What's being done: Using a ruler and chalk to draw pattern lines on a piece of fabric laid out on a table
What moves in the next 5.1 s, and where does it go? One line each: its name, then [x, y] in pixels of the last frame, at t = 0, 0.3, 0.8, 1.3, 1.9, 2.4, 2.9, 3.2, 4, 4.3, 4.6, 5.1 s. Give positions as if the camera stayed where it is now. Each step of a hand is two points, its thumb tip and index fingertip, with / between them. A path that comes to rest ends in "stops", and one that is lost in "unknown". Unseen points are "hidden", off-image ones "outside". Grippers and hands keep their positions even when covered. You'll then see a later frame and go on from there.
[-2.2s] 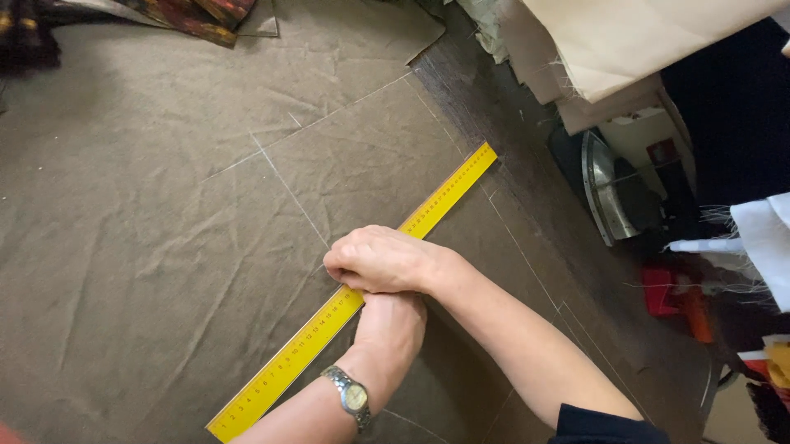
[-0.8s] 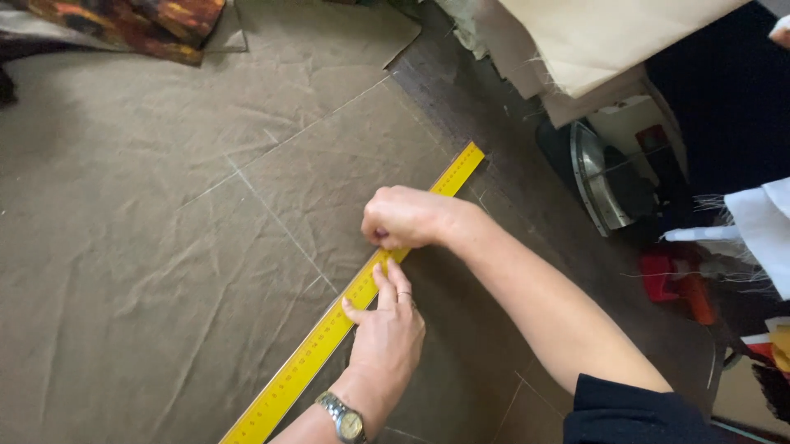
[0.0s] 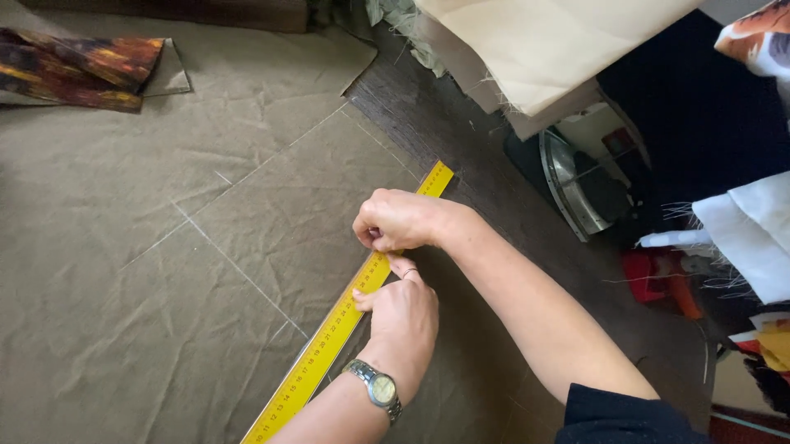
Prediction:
yellow ruler: [341, 323] [342, 318] [348, 311] [349, 310] [353, 304] [355, 302] [406, 222] [338, 327] [378, 367] [421, 325] [379, 305] [142, 186]
small white tailor's chalk: hidden hidden hidden hidden hidden hidden [470, 220] outside outside outside outside [323, 408]
left hand: [401, 302]/[398, 278] [396, 313]/[404, 277] [401, 294]/[409, 262] [410, 293]/[413, 263] [415, 278]/[414, 252] [424, 270]/[424, 244] [383, 282]/[383, 252] outside outside unknown
right hand: [377, 249]/[379, 255] [390, 234]/[389, 240] [402, 213]/[400, 218] [399, 222]/[399, 228] [424, 189]/[417, 191] [425, 185]/[420, 187] [472, 223]/[472, 221] outside outside outside outside [328, 427]/[320, 432]

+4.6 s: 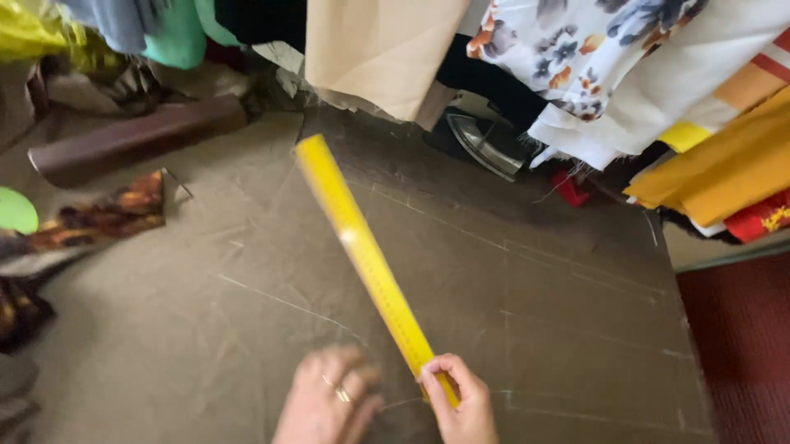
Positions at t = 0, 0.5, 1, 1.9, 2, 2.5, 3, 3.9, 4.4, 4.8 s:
yellow ruler: [373, 269] [214, 246] [242, 142] [288, 163] [290, 164] [287, 165] [282, 167] [286, 169] [272, 167] [237, 240]
small white tailor's chalk: [426, 369] [354, 312] [432, 289] [416, 274] [419, 275] [417, 280] [420, 271] [413, 203] [406, 255] [421, 345]
left hand: [384, 396]/[381, 373] [321, 328]/[326, 299] [317, 165]/[309, 158] [326, 174]/[312, 176] [326, 174]/[311, 176] [326, 176]/[310, 178] [326, 178]/[310, 180] [326, 179]/[309, 182] [321, 179]/[305, 175] [281, 248]/[266, 239]
right hand: [426, 374]/[426, 377] [359, 318]/[358, 325] [430, 297]/[431, 293] [416, 283]/[414, 275] [416, 284]/[416, 277] [419, 285]/[414, 282] [421, 275]/[418, 272] [416, 202]/[413, 205] [408, 259]/[409, 265] [421, 346]/[420, 355]

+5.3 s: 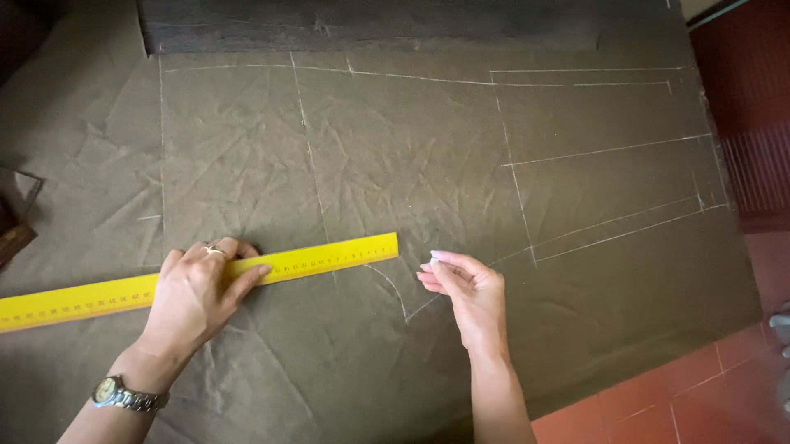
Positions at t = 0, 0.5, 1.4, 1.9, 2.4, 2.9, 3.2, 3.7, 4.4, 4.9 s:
yellow ruler: [160, 287] [159, 291] [169, 288] [170, 286] [179, 216] [185, 345] [279, 391] [475, 309] [409, 219] [410, 231]
small white tailor's chalk: [434, 259] [413, 254] [400, 250] [397, 248] [414, 307] [344, 370] [424, 326] [498, 165] [388, 54] [388, 62]
left hand: [263, 268]/[247, 265] [253, 271]/[237, 266] [259, 269]/[242, 266] [258, 266]/[241, 270] [149, 240]/[144, 245] [34, 309]/[52, 302] [177, 397]/[142, 394] [442, 404]/[406, 386] [424, 308]/[413, 313] [433, 308]/[414, 317]
right hand: [433, 264]/[432, 254] [412, 256]/[412, 255] [400, 252]/[400, 252] [400, 249]/[398, 251] [417, 307]/[420, 314] [351, 367]/[348, 364] [432, 320]/[428, 321] [504, 162]/[501, 165] [396, 60]/[390, 51] [395, 71]/[388, 58]

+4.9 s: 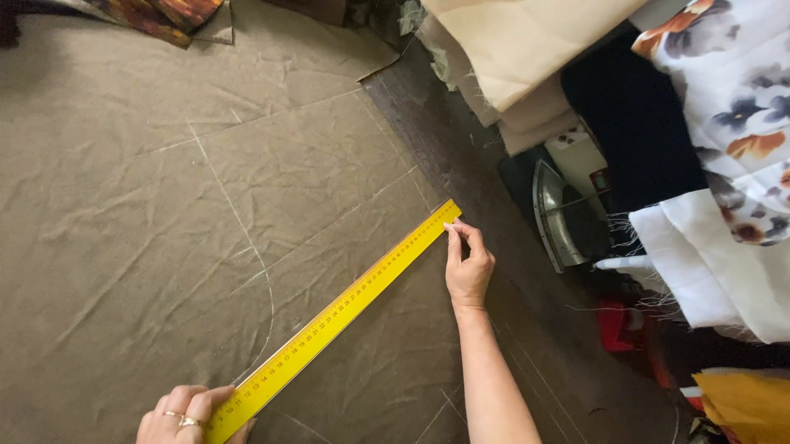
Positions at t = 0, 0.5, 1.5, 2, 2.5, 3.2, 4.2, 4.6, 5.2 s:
yellow ruler: [323, 328] [325, 322] [318, 326] [334, 308] [310, 329] [313, 329] [304, 342] [307, 339] [313, 328]
left hand: [249, 411]/[228, 393] [242, 422]/[232, 378] [239, 419]/[243, 385] [228, 405]/[250, 375] [331, 386]/[335, 364] [339, 375]/[350, 364] [337, 375]/[345, 354] [338, 376]/[345, 348] [369, 349]/[360, 333]
right hand: [446, 235]/[451, 225] [444, 233]/[450, 223] [444, 231]/[450, 222] [445, 229]/[451, 219] [443, 229]/[448, 224] [254, 346]/[255, 348] [275, 338]/[277, 339] [278, 329]/[291, 329] [371, 256]/[376, 258]

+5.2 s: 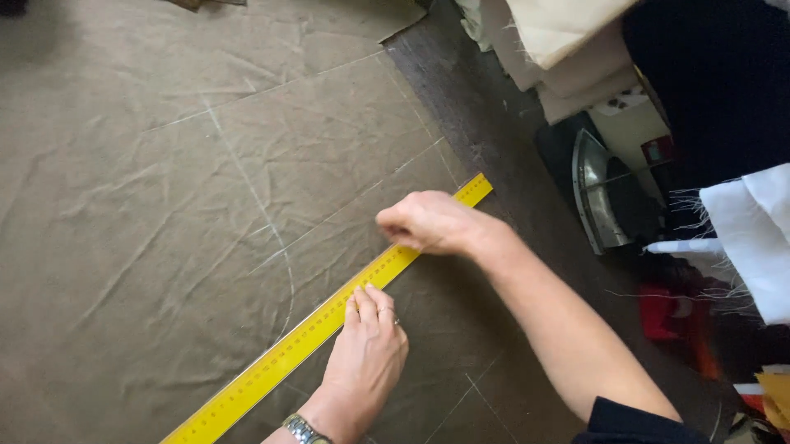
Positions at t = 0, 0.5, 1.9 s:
yellow ruler: [336, 311] [348, 303] [365, 286]
left hand: [393, 334]/[383, 316] [401, 310]/[403, 287] [422, 281]/[431, 242]
right hand: [395, 238]/[400, 240] [422, 221]/[424, 226] [490, 178]/[494, 184]

